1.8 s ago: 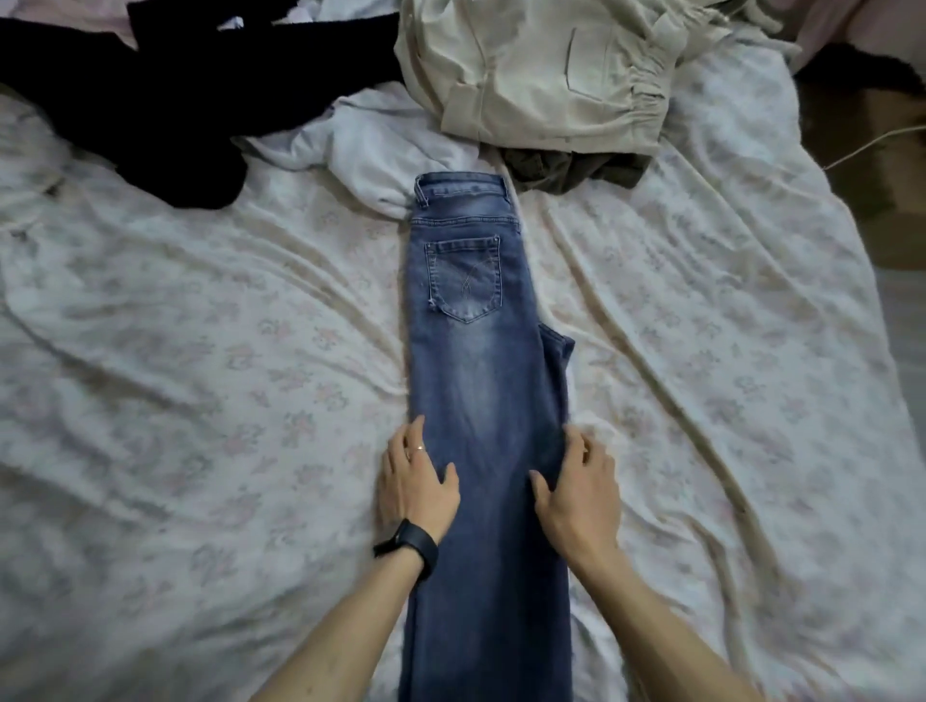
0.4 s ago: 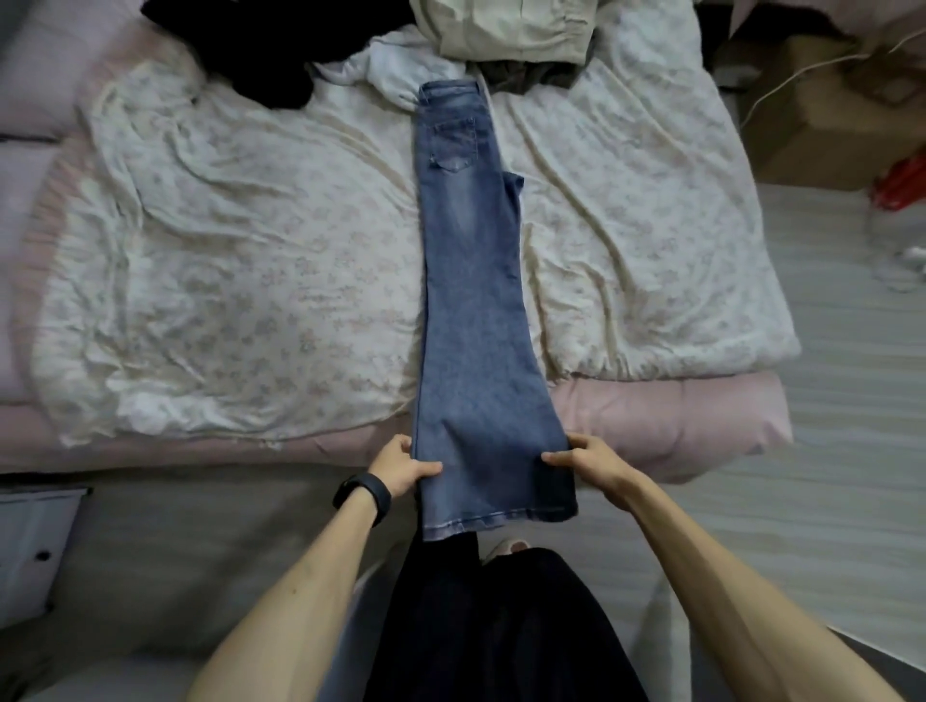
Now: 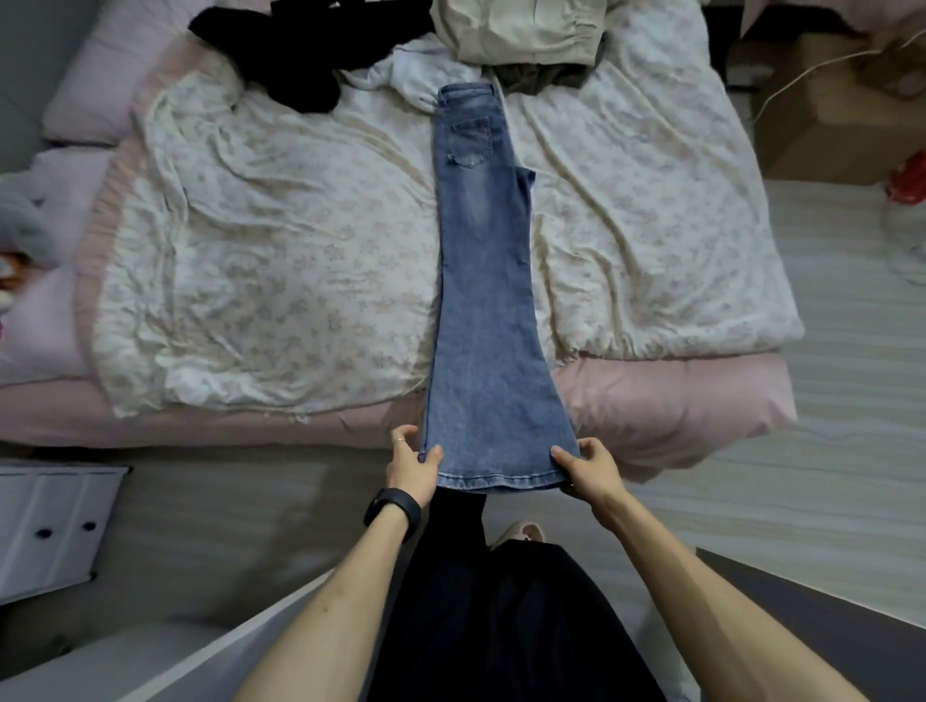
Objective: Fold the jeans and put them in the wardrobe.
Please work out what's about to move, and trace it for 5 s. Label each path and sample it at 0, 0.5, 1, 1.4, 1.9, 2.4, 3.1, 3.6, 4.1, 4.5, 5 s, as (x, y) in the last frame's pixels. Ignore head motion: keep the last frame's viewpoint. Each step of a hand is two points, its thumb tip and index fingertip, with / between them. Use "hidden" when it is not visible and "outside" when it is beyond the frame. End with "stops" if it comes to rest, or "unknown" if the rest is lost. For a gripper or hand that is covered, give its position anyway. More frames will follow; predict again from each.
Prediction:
blue jeans: (486, 275) (485, 274) (482, 268) (484, 267) (498, 293) (494, 265) (483, 208) (482, 184) (483, 185) (480, 195) (483, 194)
left hand: (437, 448)/(420, 434) (436, 439)/(430, 449) (431, 436)/(426, 443) (417, 448)/(412, 446) (417, 497)/(448, 490) (436, 367)/(437, 348) (425, 148)/(426, 180) (427, 115)/(429, 130) (433, 112)/(432, 124) (468, 166)/(462, 144) (479, 235)/(474, 215)
right hand: (551, 450)/(563, 455) (540, 443)/(534, 445) (536, 447)/(531, 444) (550, 449)/(554, 453) (589, 491)/(574, 496) (565, 339)/(564, 328) (524, 134)/(529, 166) (512, 99)/(518, 116) (511, 100)/(514, 117) (477, 163)/(476, 142) (496, 229)/(497, 207)

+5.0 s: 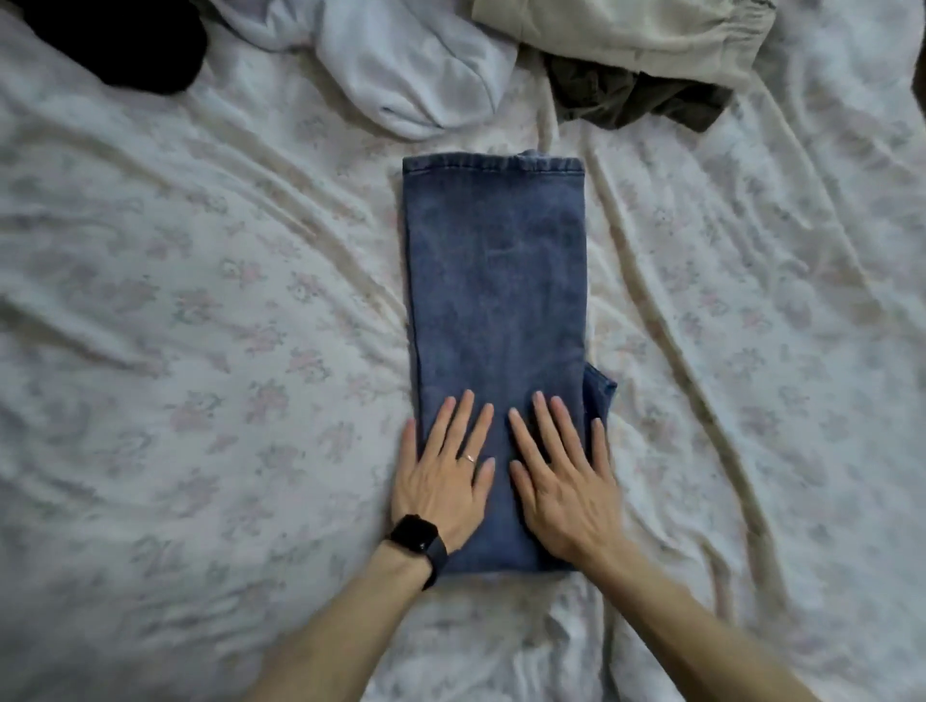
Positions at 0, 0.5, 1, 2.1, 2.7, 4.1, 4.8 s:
blue jeans: (501, 362) (500, 365) (503, 403) (537, 648) (509, 550) (519, 541) (522, 499)
left hand: (486, 455)/(479, 402) (452, 562)/(428, 554) (434, 573)/(431, 590) (431, 570)/(419, 615) (435, 457)/(405, 438) (513, 454)/(499, 411) (445, 485)/(429, 446)
right hand: (522, 455)/(526, 403) (566, 567)/(594, 573) (575, 574)/(581, 599) (620, 562)/(614, 550) (576, 445)/(587, 450) (517, 661)/(547, 671) (614, 484)/(645, 445)

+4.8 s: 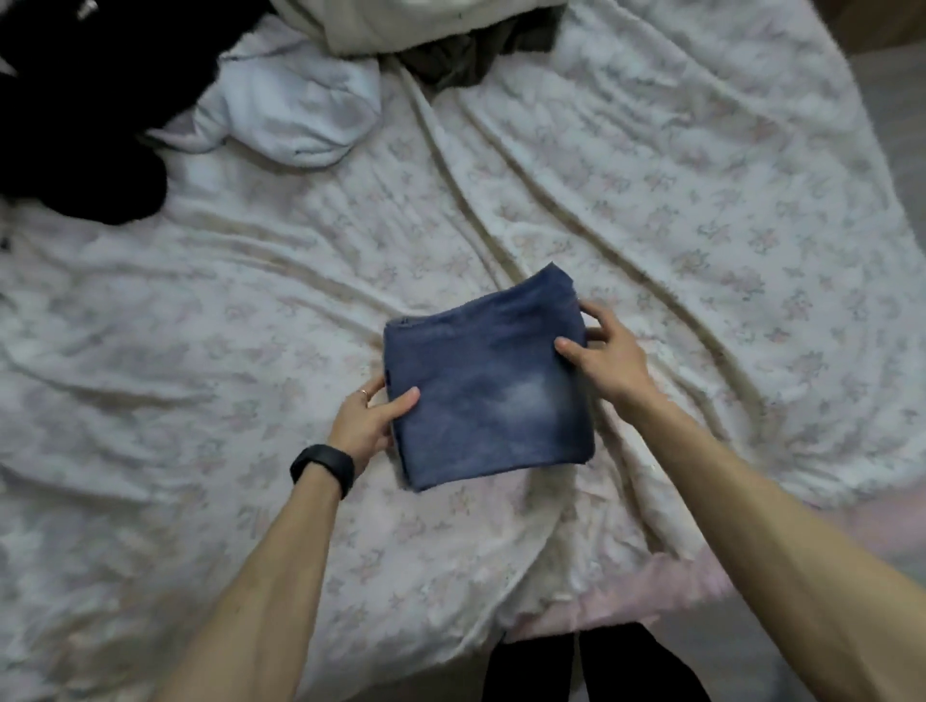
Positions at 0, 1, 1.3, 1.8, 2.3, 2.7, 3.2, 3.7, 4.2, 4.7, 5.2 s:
blue jeans: (489, 384) (339, 359) hidden hidden hidden hidden hidden hidden hidden hidden hidden
left hand: (422, 393)/(408, 374) (244, 487)/(101, 423) unknown
right hand: (556, 343)/(571, 304) (553, 271)/(501, 8) unknown

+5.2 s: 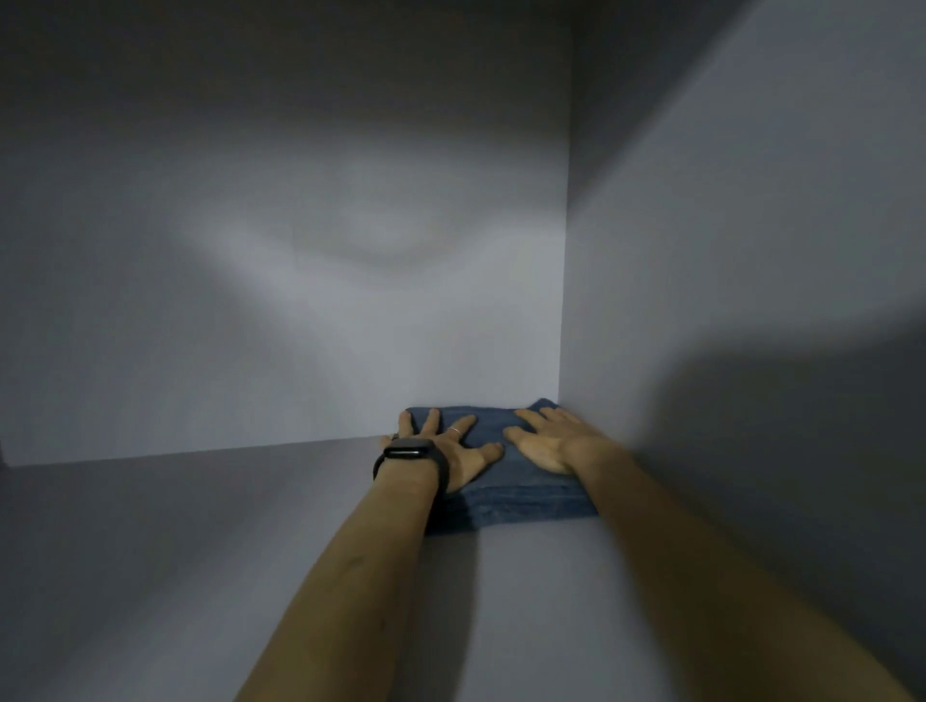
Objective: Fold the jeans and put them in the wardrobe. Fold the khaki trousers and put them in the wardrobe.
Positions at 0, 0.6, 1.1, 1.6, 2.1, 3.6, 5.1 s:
blue jeans: (495, 463) (508, 456) (459, 540) hidden hidden hidden hidden
left hand: (511, 451)/(478, 419) (481, 422)/(468, 414) outside/(653, 693) unknown
right hand: (506, 430)/(521, 407) (525, 412)/(527, 396) outside unknown

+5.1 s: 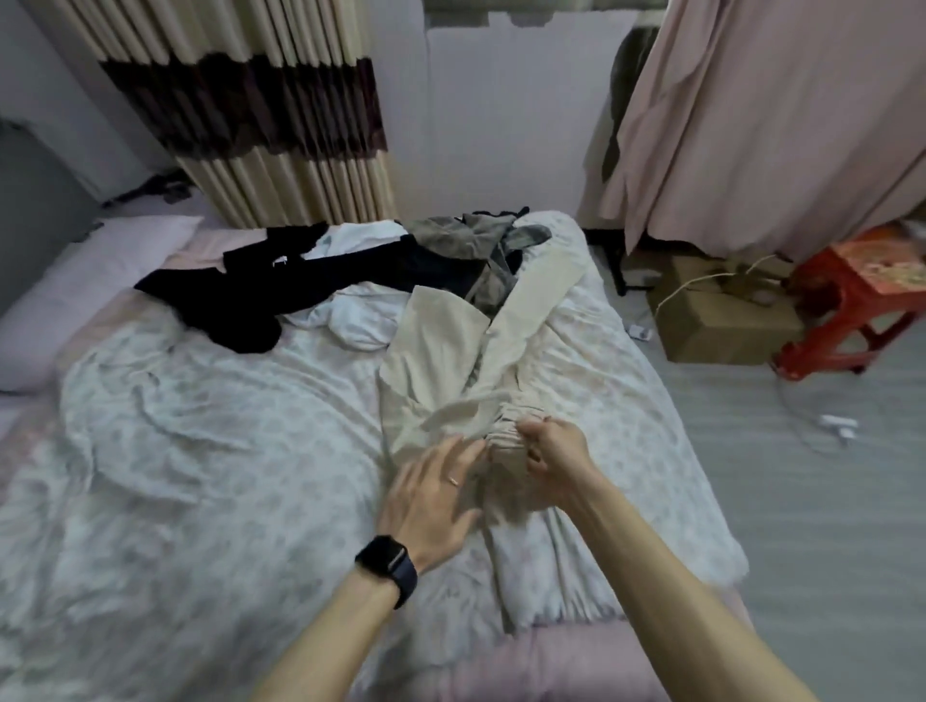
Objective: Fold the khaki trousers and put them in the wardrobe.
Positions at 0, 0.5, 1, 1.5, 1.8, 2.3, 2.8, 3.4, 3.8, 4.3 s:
khaki cargo trousers: (463, 384) (509, 475) (564, 526) (526, 599) (521, 496) (563, 346) (631, 388) (607, 496) (793, 621) hidden
left hand: (477, 522)/(479, 443) (508, 525)/(521, 495) (614, 445)/(578, 476) (486, 550)/(429, 534) (342, 361)/(359, 284) unknown
right hand: (517, 433)/(526, 431) (589, 530)/(569, 515) (564, 645)/(636, 531) (659, 578)/(637, 545) (789, 336)/(739, 324) outside outside outside unknown

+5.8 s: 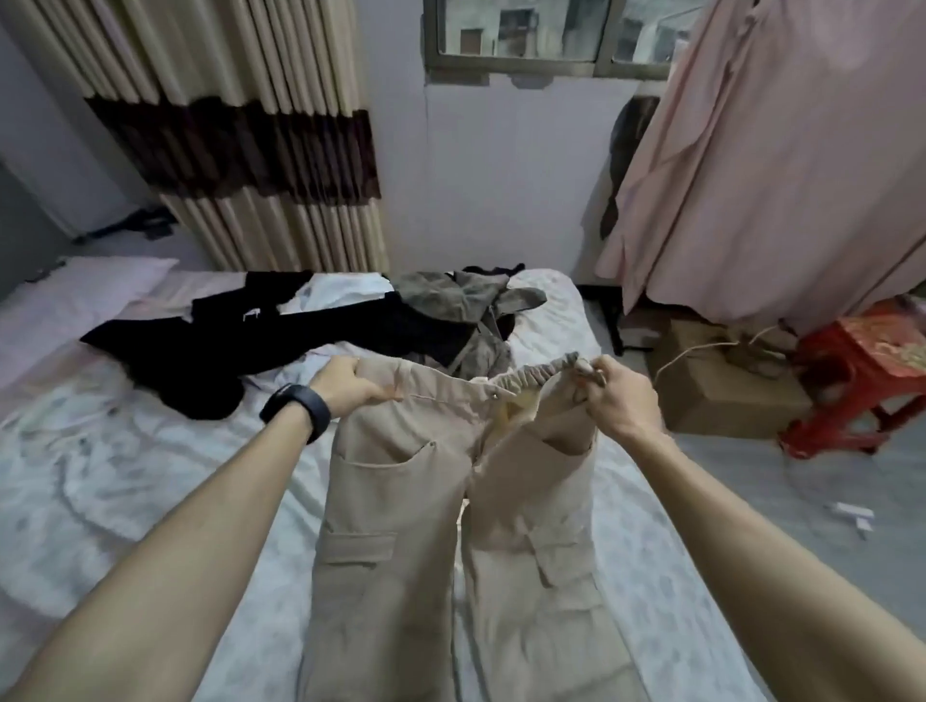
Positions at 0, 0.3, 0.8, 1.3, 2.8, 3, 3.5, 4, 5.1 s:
khaki cargo trousers: (463, 536) (455, 461) (444, 483) (451, 549) (469, 635) (480, 645) (472, 634) (457, 633) (364, 672)
left hand: (408, 395)/(382, 392) (397, 351)/(380, 364) (479, 518)/(479, 486) (495, 616)/(483, 593) outside outside outside outside outside
right hand: (578, 376)/(584, 377) (533, 358)/(531, 358) (481, 526)/(493, 493) (611, 678)/(642, 676) outside outside outside outside outside

